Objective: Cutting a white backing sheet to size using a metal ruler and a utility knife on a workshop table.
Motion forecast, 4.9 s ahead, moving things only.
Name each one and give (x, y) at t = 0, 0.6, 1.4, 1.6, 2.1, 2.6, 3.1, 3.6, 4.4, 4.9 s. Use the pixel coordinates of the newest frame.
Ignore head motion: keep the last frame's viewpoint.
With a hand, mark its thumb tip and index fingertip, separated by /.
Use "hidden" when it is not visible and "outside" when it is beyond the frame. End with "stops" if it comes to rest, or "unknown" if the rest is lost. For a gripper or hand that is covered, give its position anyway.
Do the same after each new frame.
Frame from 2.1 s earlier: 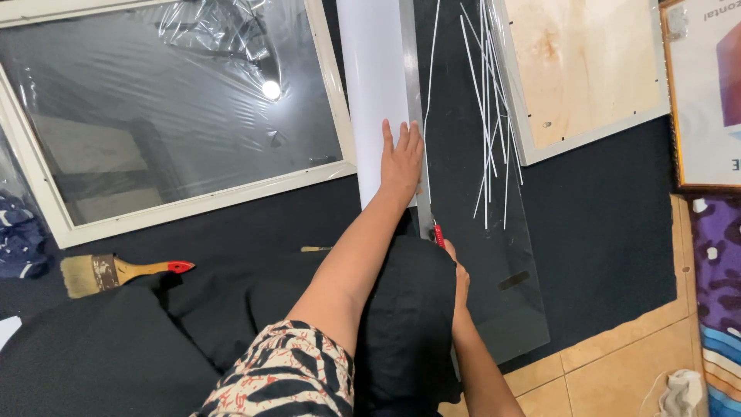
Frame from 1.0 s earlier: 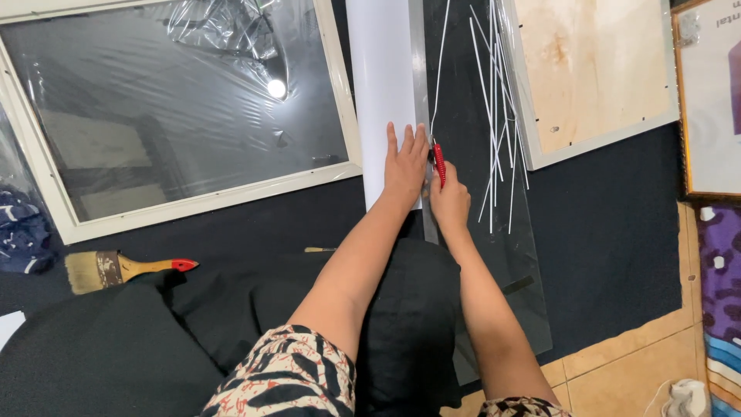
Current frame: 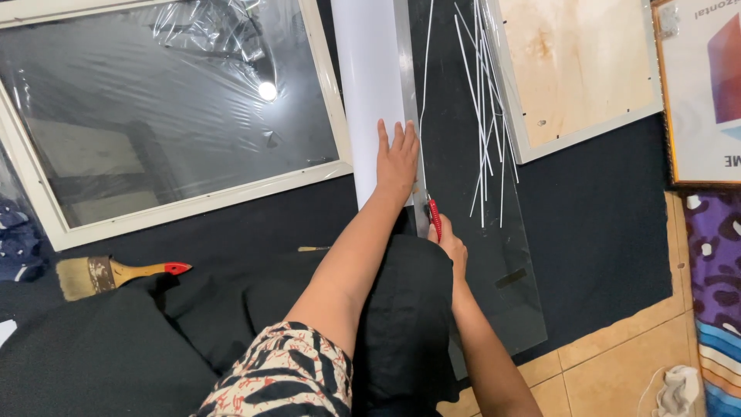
red utility knife: (435, 219) (442, 183) (433, 162) (433, 168) (437, 235) (436, 142) (437, 170) (460, 188) (472, 170) (472, 170)
thin white paper strip: (424, 88) (424, 88) (424, 88) (424, 88) (424, 88) (426, 86) (441, 87) (457, 82) stops
left hand: (411, 178)/(417, 135) (410, 169)/(417, 136) (412, 158)/(416, 135) (413, 159)/(417, 136) (409, 172)/(418, 138) (413, 165)/(417, 137) (409, 174)/(417, 139) (409, 173)/(417, 138) (414, 159)/(416, 136) (376, 120)/(360, 74)
right hand: (432, 226)/(435, 217) (436, 189)/(438, 182) (429, 168)/(433, 160) (429, 176)/(432, 167) (437, 250)/(438, 235) (421, 158)/(440, 139) (433, 175)/(441, 167) (452, 195)/(464, 184) (415, 183)/(416, 157) (414, 176)/(419, 153)

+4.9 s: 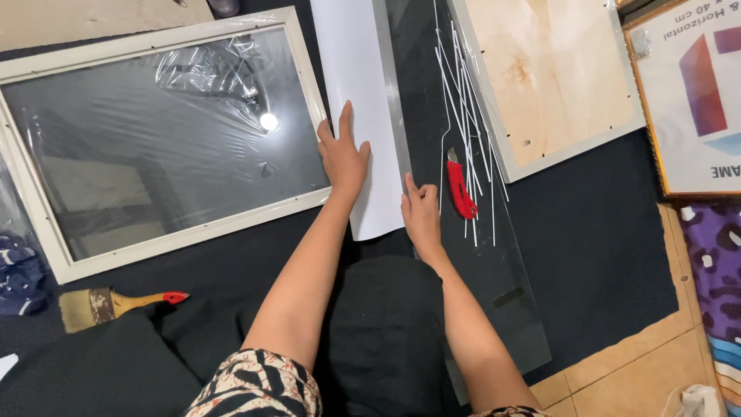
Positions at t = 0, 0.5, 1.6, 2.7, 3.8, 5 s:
long metal ruler: (396, 116) (415, 111) (348, 104) stops
white sheet with black printed side: (360, 104) (373, 105) (510, 141) (248, 241) (171, 183) (162, 135)
left hand: (364, 146)/(347, 106) (372, 145)/(352, 103) (398, 176)/(378, 150) (58, 284)/(67, 219) (38, 196)/(27, 197) (155, 223)/(126, 179)
right hand: (405, 198)/(408, 176) (429, 175)/(441, 160) (590, 148)/(619, 164) (345, 203)/(363, 199) (293, 147)/(314, 125) (278, 122)/(304, 111)

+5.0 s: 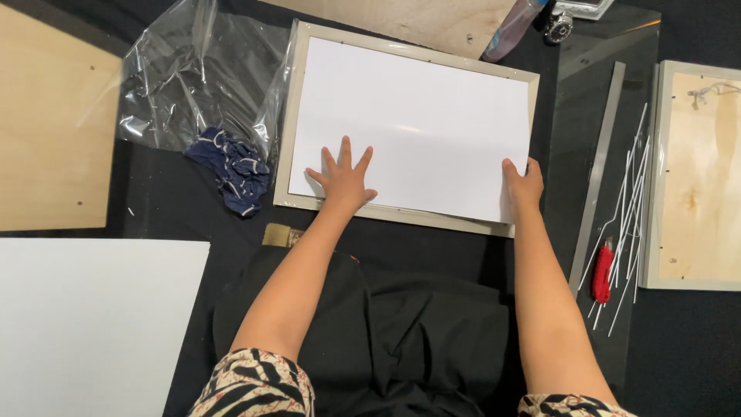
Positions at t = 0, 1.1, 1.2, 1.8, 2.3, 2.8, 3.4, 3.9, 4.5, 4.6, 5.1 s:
white sheet with black printed side: (411, 130) (406, 129) (406, 129) (409, 128) (404, 130) (408, 131) (424, 136) (451, 116) (439, 133) (440, 128) (443, 145)
left hand: (372, 193)/(368, 150) (378, 185)/(376, 134) (378, 183)/(376, 133) (408, 174)/(413, 121) (373, 139)/(349, 106) (349, 153)/(320, 122) (315, 121)/(289, 113) (297, 89)/(291, 77) (297, 93)/(301, 99) (297, 87)/(304, 94) (382, 117)/(387, 111)
right hand: (505, 159)/(522, 159) (479, 169)/(499, 148) (478, 170)/(499, 148) (480, 151)/(501, 130) (512, 160)/(518, 157) (509, 159)/(517, 156) (546, 135)/(539, 136) (623, 152)/(606, 151) (582, 162)/(561, 145) (591, 158)/(569, 129) (495, 142)/(482, 142)

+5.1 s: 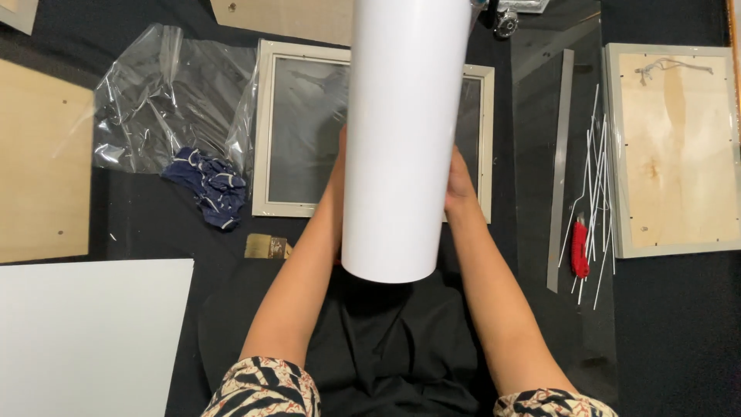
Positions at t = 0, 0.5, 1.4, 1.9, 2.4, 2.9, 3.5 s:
white sheet with black printed side: (402, 139) (357, 166) (377, 168) (376, 170) (365, 164) (373, 159) (399, 143)
left hand: (341, 119)/(348, 114) (335, 139)/(347, 129) (366, 177)/(329, 128) (362, 178)/(327, 133) (344, 160)/(314, 134) (364, 162)/(321, 128) (379, 157)/(348, 120)
right hand: (447, 130)/(437, 132) (420, 155)/(414, 163) (421, 172)/(432, 174) (423, 171)/(448, 159) (433, 168)/(429, 150) (410, 172)/(427, 157) (447, 146)/(444, 160)

